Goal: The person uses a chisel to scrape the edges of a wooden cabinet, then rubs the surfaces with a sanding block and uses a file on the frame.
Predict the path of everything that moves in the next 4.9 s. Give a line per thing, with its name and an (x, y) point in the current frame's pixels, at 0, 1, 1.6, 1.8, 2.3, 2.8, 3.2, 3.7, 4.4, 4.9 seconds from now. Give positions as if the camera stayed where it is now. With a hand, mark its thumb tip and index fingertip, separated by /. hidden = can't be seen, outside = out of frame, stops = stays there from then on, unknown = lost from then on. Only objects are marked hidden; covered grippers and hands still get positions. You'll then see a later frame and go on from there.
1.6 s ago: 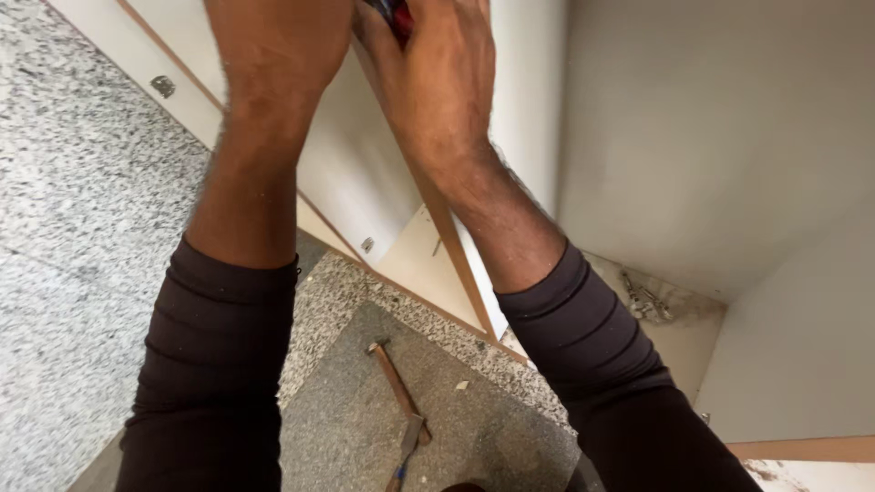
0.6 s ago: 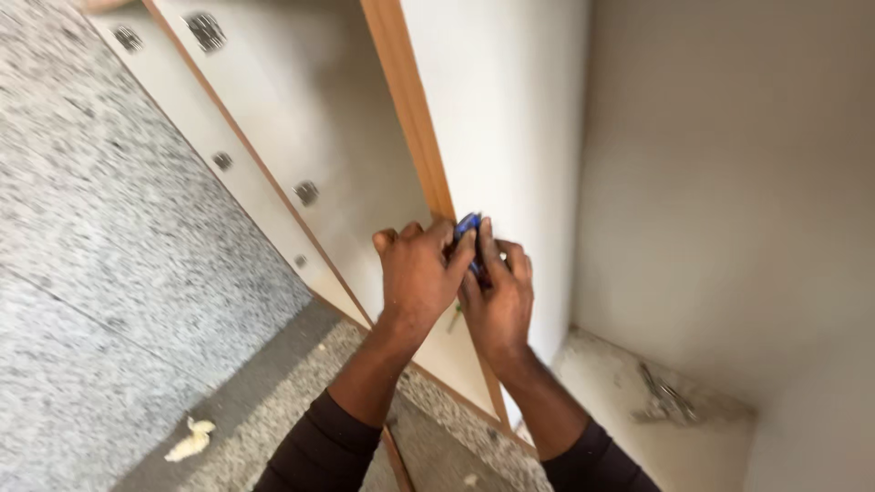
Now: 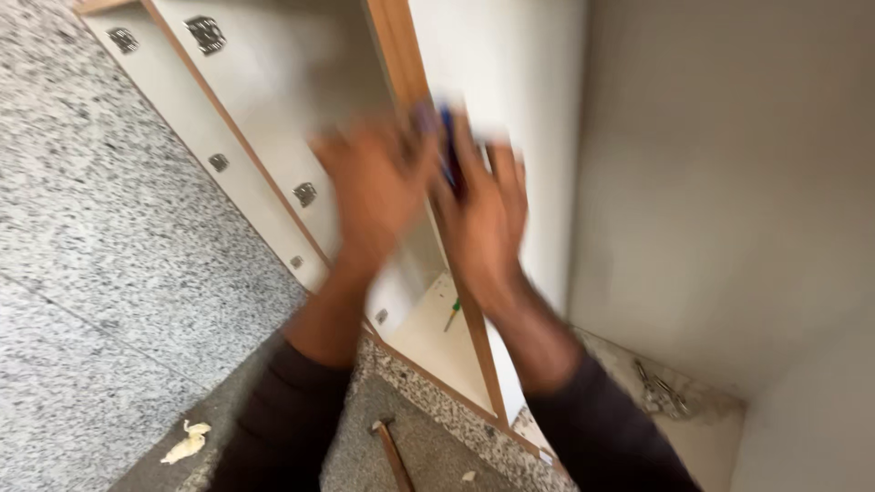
small blue and red hand plane: (444, 148) (457, 180) (499, 256) (563, 305) (599, 382) (583, 389) (587, 385) (554, 363) stops
left hand: (438, 125)/(415, 140) (452, 151)/(435, 146) (456, 89)/(381, 57) (487, 178)/(403, 136) (519, 295)/(463, 252) (518, 344)/(483, 316) (526, 363)/(502, 343) (546, 367)/(538, 360) (550, 357)/(536, 362) (553, 361)/(537, 373)
right hand: (441, 181)/(468, 108) (443, 202)/(471, 132) (482, 264)/(511, 216) (547, 311)/(573, 278) (587, 383)/(617, 351) (576, 387)/(598, 377) (579, 383)/(595, 373) (548, 372)/(558, 347) stops

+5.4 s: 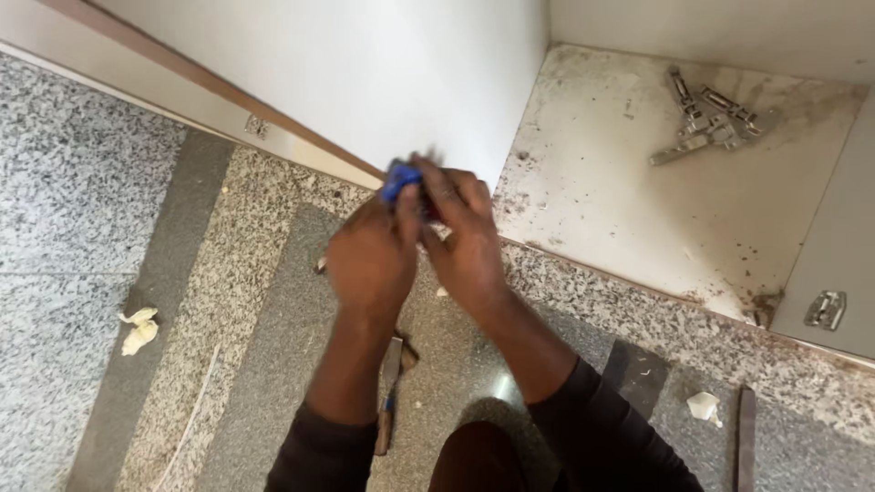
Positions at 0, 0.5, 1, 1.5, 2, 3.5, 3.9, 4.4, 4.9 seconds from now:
small blue and red hand plane: (410, 190) (361, 151) (352, 149) (368, 144) (189, 100) (356, 384) (350, 417) (446, 408) (624, 358)
left hand: (421, 185)/(415, 203) (365, 160)/(365, 193) (357, 169)/(359, 201) (359, 170)/(352, 198) (173, 121)/(204, 167) (344, 364)/(349, 342) (351, 398)/(366, 380) (442, 378)/(464, 387) (628, 359)/(625, 330)
right hand: (427, 216)/(428, 166) (385, 190)/(382, 134) (380, 196)/(383, 143) (383, 204)/(383, 128) (254, 173)/(229, 65) (411, 255)/(479, 217) (440, 256)/(499, 233) (550, 324)/(557, 296) (767, 279)/outside

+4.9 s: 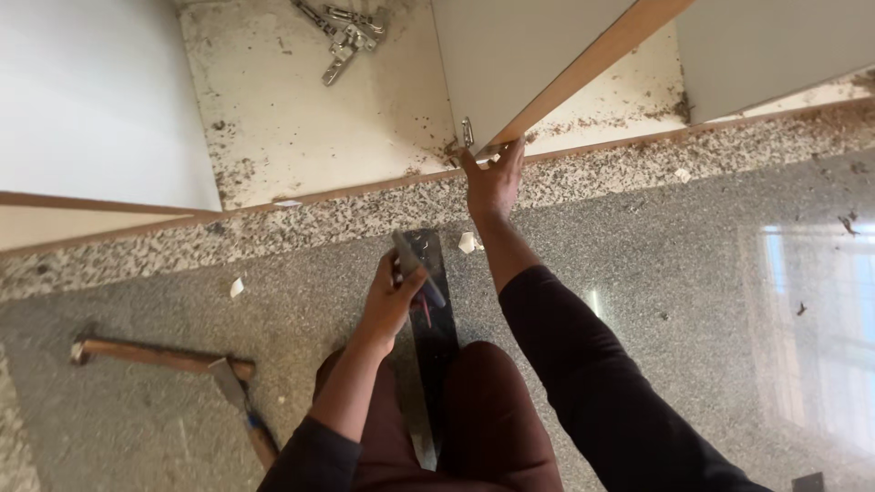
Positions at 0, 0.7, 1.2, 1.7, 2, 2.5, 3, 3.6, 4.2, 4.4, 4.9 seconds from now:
small blue and red hand plane: (418, 273) (484, 134) (498, 128) (538, 89) (550, 62) (573, 83) (708, 38) (844, 39) outside outside outside
left hand: (419, 271)/(407, 253) (486, 154)/(475, 116) (495, 152)/(483, 112) (531, 125)/(516, 69) (555, 107)/(539, 47) (579, 122)/(570, 58) (686, 85)/(690, 3) (809, 95)/outside outside outside outside
right hand: (461, 153)/(519, 129) (493, 135)/(504, 149) (499, 128)/(508, 145) (547, 91)/(551, 111) (579, 75)/(580, 84) (603, 94)/(604, 98) (731, 51)/(714, 82) outside/(855, 89) outside outside outside

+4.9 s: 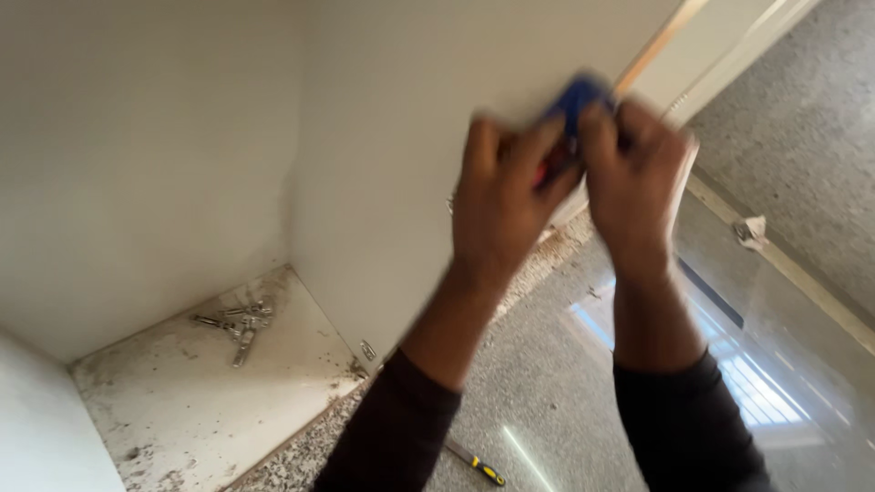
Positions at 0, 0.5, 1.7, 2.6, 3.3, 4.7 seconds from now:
small blue and red hand plane: (566, 130) (579, 94) (342, 397) outside outside (299, 365)
left hand: (576, 171)/(545, 128) (613, 114)/(585, 69) (345, 362)/(352, 373) (235, 482)/(248, 476) outside (302, 373)/(286, 352)
right hand: (590, 124)/(590, 165) (612, 65)/(613, 104) (553, 189)/(513, 144) (400, 319)/(359, 286) (338, 420)/(347, 397) (310, 353)/(305, 379)

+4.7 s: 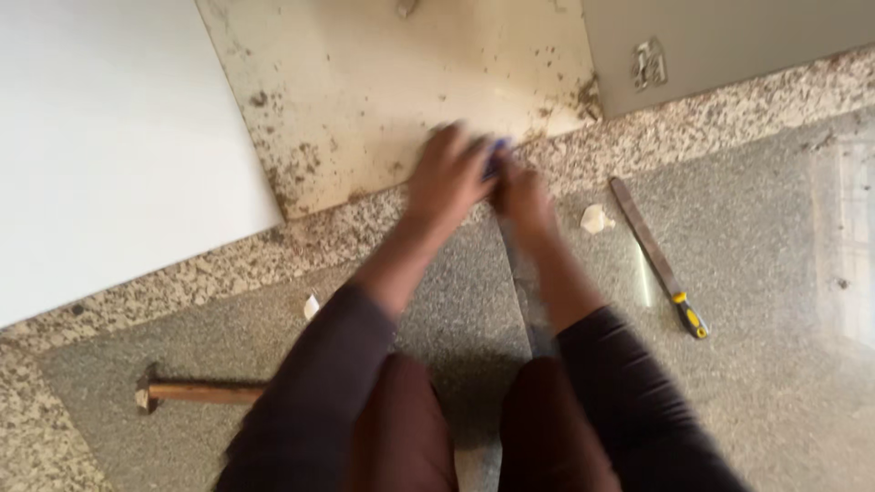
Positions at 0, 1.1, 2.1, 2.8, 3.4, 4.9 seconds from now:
small blue and red hand plane: (488, 161) (452, 174) (397, 176) (478, 178) (386, 202) (396, 197)
left hand: (488, 175)/(482, 137) (443, 195)/(435, 158) (409, 196)/(402, 152) (474, 202)/(474, 162) (390, 225)/(387, 182) (414, 212)/(409, 171)
right hand: (504, 150)/(486, 183) (462, 166)/(449, 190) (421, 164)/(409, 195) (491, 175)/(476, 200) (410, 193)/(396, 221) (434, 186)/(410, 208)

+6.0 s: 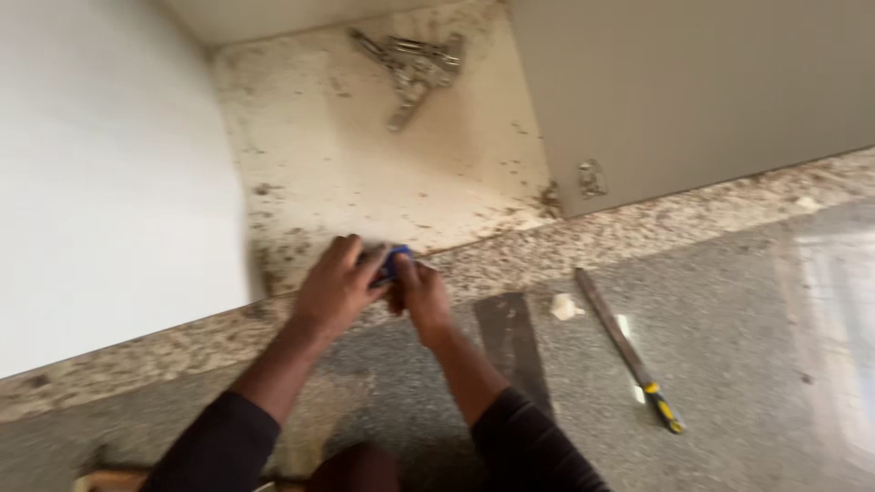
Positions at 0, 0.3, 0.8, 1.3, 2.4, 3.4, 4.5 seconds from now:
small blue and red hand plane: (386, 265) (469, 231) (468, 228) (476, 250) hidden hidden (453, 239)
left hand: (407, 279)/(404, 240) (469, 254)/(465, 217) (482, 265)/(465, 195) (342, 256)/(246, 169) (436, 269)/(414, 217) (395, 243)/(360, 177) (452, 261)/(449, 217)
right hand: (423, 252)/(405, 270) (490, 227)/(475, 247) (573, 253)/(544, 260) (608, 278)/(591, 262) (525, 285)/(508, 275) (582, 273)/(562, 262) (479, 237)/(465, 238)

